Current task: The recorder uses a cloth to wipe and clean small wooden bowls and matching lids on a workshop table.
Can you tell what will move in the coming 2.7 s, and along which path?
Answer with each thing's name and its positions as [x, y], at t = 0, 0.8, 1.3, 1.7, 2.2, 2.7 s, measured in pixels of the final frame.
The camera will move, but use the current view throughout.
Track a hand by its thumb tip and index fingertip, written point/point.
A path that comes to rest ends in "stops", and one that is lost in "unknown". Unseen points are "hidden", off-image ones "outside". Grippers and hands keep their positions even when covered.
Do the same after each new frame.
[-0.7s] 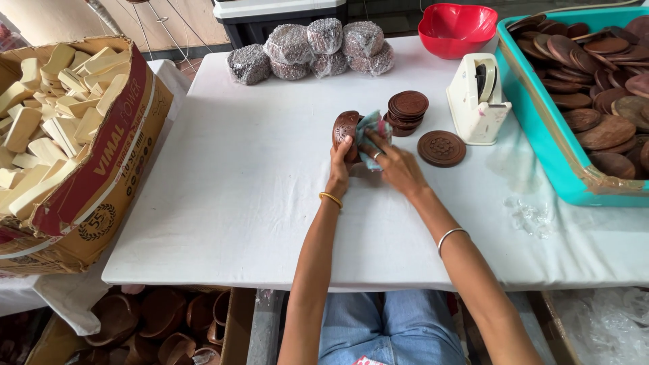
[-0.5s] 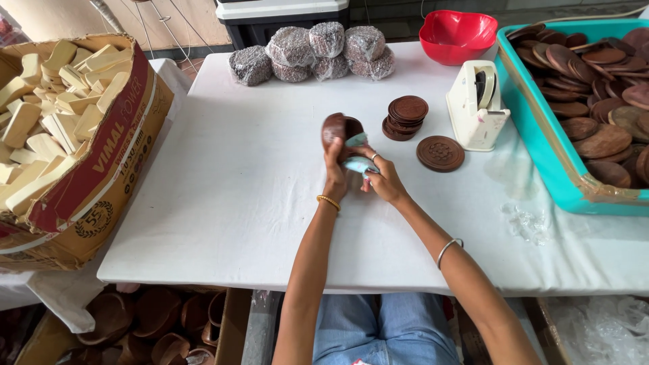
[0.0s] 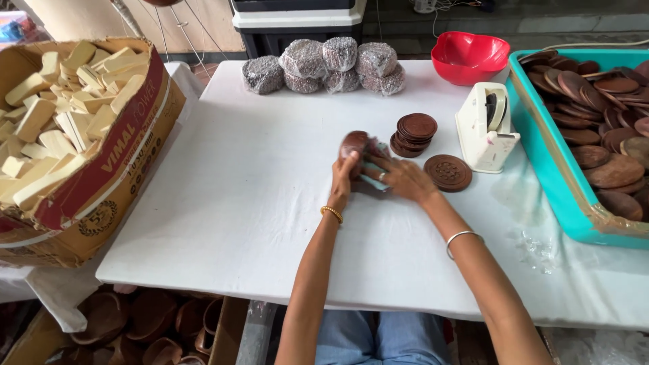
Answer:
light blue cloth: [375, 167] [374, 160] [361, 165] [400, 146] [354, 183] [369, 179]
left hand: [354, 153]/[358, 152] [331, 147]/[349, 143] [343, 148]/[354, 158] [332, 145]/[347, 143] [346, 149]/[358, 155] [349, 142]/[349, 157]
right hand: [381, 178]/[363, 168] [383, 166]/[378, 145] [373, 175]/[351, 173] [413, 153]/[396, 144] [359, 188]/[348, 182] [368, 180]/[364, 166]

